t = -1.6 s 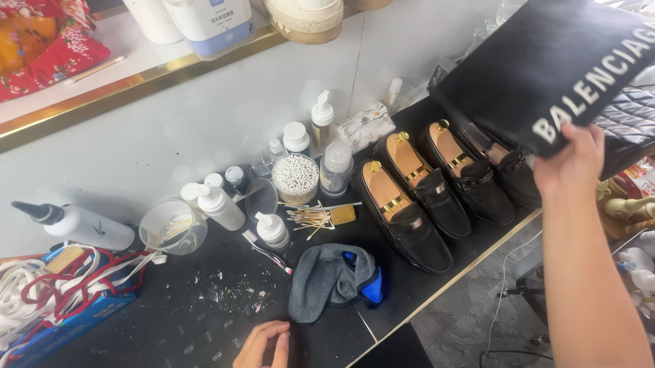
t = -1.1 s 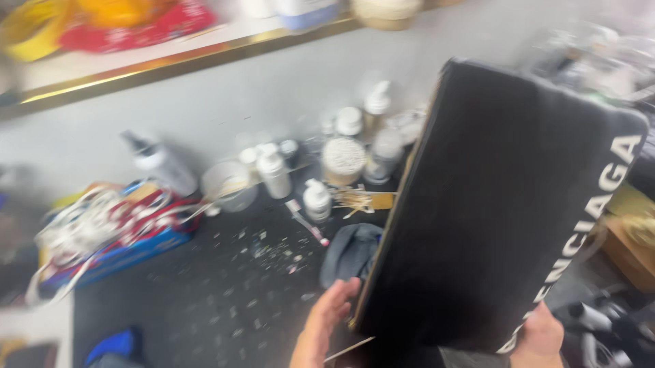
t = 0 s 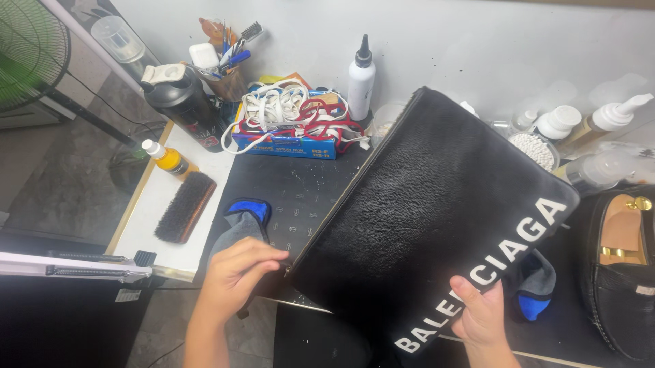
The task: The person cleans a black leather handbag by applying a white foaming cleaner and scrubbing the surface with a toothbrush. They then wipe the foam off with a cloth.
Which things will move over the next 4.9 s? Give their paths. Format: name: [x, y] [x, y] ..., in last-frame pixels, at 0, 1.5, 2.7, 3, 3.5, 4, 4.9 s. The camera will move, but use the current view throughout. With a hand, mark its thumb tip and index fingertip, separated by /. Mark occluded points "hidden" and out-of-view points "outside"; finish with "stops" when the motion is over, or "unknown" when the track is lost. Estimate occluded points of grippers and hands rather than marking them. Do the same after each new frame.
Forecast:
black leather Balenciaga clutch bag: [425, 220] [364, 278] [428, 221] [346, 205] [348, 246] [351, 221] [353, 240]
clear inflatable air cushion packaging: hidden hidden [172, 269] [191, 264] [182, 272] [259, 272] [187, 262]
left hand: [276, 266]/[281, 253] [292, 303]/[292, 270] [178, 284]/[159, 246] [172, 278]/[178, 243] [193, 274]/[184, 251] [235, 262]/[252, 239] [205, 255]/[154, 230]
right hand: [455, 279]/[466, 252] [419, 279]/[413, 262] [476, 287]/[476, 259] [434, 287]/[396, 250] [385, 280]/[354, 260] [400, 256]/[375, 235] [343, 318]/[336, 287]

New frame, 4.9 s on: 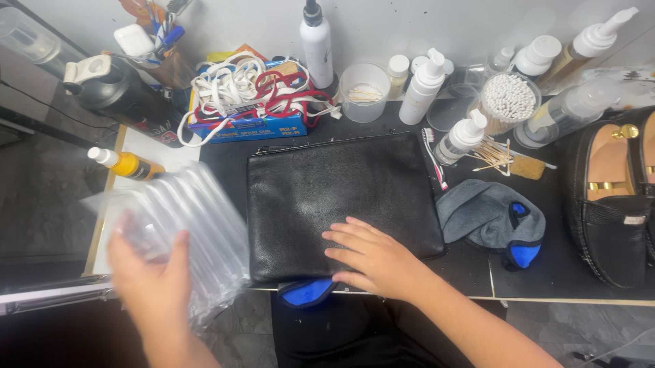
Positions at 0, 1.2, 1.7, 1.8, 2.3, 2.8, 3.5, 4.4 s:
black leather Balenciaga clutch bag: [343, 204] [348, 200] [344, 205] [341, 208] [332, 210] [349, 185] [379, 150] [447, 130]
clear inflatable air cushion packaging: [174, 240] outside outside outside hidden hidden hidden hidden
grey and blue microfiber cloth: [307, 292] [307, 292] [307, 292] [307, 292] [307, 292] [394, 290] [392, 254] [321, 209]
left hand: [185, 233]/[123, 211] [299, 231]/[277, 200] [273, 219]/[239, 199] [270, 217]/[244, 199] [263, 211]/[259, 191] [376, 283]/[345, 244] [386, 266]/[365, 256] [303, 197]/[299, 211]
right hand: [337, 284]/[328, 253] outside unknown

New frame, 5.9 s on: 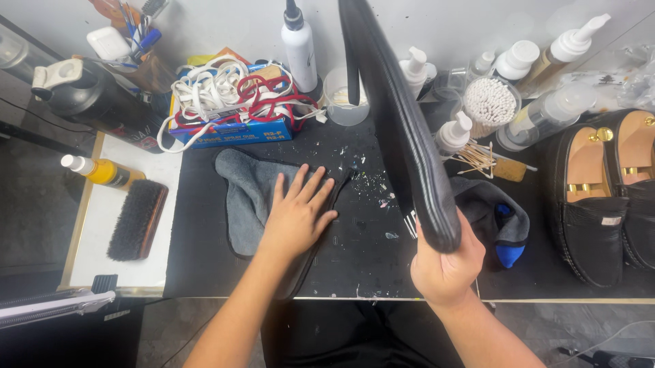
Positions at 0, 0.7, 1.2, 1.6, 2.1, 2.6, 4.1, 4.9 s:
black leather Balenciaga clutch bag: [399, 128] [367, 159] [315, 201] [310, 209] [315, 204] [309, 207] [319, 217] [328, 208]
grey and blue microfiber cloth: [261, 204] [293, 195] hidden hidden hidden hidden hidden hidden
left hand: [338, 217]/[327, 182] [367, 187]/[364, 170] [278, 239]/[260, 227] [246, 250]/[248, 249] [257, 252]/[250, 248] [206, 260]/[192, 255] [265, 237]/[237, 230] [303, 234]/[256, 206]
right hand: [422, 217]/[434, 198] [412, 218]/[415, 190] [373, 252]/[347, 219] [335, 253]/[307, 230] [328, 250]/[301, 226] [304, 280]/[297, 251] [389, 198]/[380, 189] [405, 211]/[424, 184]

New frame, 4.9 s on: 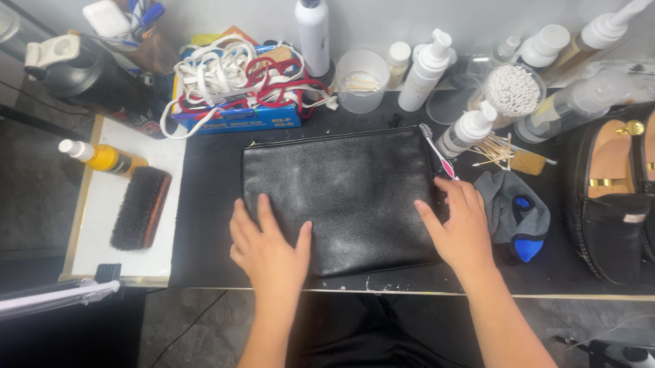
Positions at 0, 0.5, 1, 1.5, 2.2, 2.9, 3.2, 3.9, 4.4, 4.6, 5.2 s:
pink and white toothbrush: [438, 152] [450, 156] [455, 161] [384, 204] [347, 118] [335, 123] [332, 132] [324, 217] stops
small clear foam cleaner pump bottle: [466, 130] [466, 130] [466, 130] [466, 130] [466, 130] [466, 130] [466, 130] [482, 136] [416, 150] [411, 147] [425, 173]
left hand: [312, 227]/[264, 197] [432, 238]/[419, 185] [336, 209]/[306, 165] [393, 231]/[389, 199] [349, 170]/[339, 138] [341, 167]/[323, 143] [338, 170]/[322, 151] [360, 215]/[342, 206] stops
right hand: [419, 205]/[440, 177] [460, 187]/[464, 165] [450, 180]/[459, 169] [402, 219]/[407, 206] [411, 294]/[385, 278] [398, 272]/[385, 261] [399, 275]/[387, 276] [447, 140]/[489, 108] [413, 165]/[392, 118] [408, 161]/[385, 126] [422, 192]/[400, 147]

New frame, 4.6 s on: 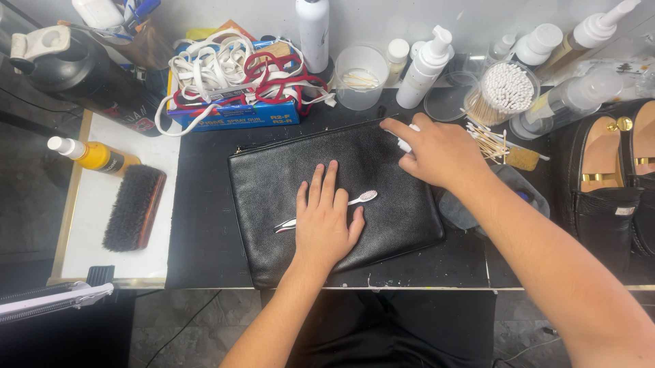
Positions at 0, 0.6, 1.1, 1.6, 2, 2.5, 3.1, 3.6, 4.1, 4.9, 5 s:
pink and white toothbrush: [325, 211] [326, 210] [326, 210] [327, 211] [327, 211] [281, 209] [220, 211] stops
small clear foam cleaner pump bottle: [411, 143] [426, 169] [435, 186] [451, 233] [450, 238] [431, 188] [392, 153] [402, 184] [405, 215] [375, 178] [363, 163]
left hand: [358, 211]/[342, 200] [358, 211]/[342, 200] [359, 210]/[342, 201] [360, 210]/[344, 201] [358, 209]/[343, 203] [312, 205]/[303, 198] [246, 196]/[240, 188] stops
right hand: [409, 158]/[386, 122] [423, 187]/[401, 144] [434, 207]/[412, 166] [452, 247]/[423, 211] [455, 258]/[419, 220] [435, 208]/[396, 171] [394, 167]/[366, 134] [406, 203]/[375, 173] [413, 234]/[374, 209] [380, 195]/[343, 166] [370, 178]/[337, 149]

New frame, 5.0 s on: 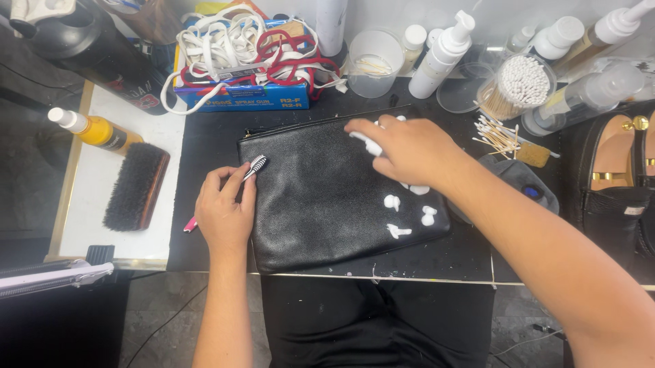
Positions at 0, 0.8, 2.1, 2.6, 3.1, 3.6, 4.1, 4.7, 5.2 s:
pink and white toothbrush: [226, 193] [226, 193] [226, 193] [226, 193] [225, 192] [224, 193] [227, 191] [235, 181] [261, 197]
small clear foam cleaner pump bottle: [376, 147] [382, 173] [359, 228] [345, 190] [340, 157] [329, 152] [442, 199] [457, 241] [509, 164]
left hand: [252, 176]/[247, 166] [251, 176]/[247, 166] [251, 177]/[247, 166] [252, 177]/[248, 166] [252, 177]/[247, 166] [251, 177]/[246, 166] [254, 174]/[237, 156] [250, 181]/[231, 184] [266, 209]/[274, 211]
right hand: [381, 163]/[350, 131] [388, 190]/[352, 164] [373, 244]/[327, 230] [360, 212]/[318, 192] [349, 175]/[317, 148] [334, 170]/[305, 139] [417, 214]/[435, 162] [452, 235]/[469, 208] [490, 174]/[525, 146]

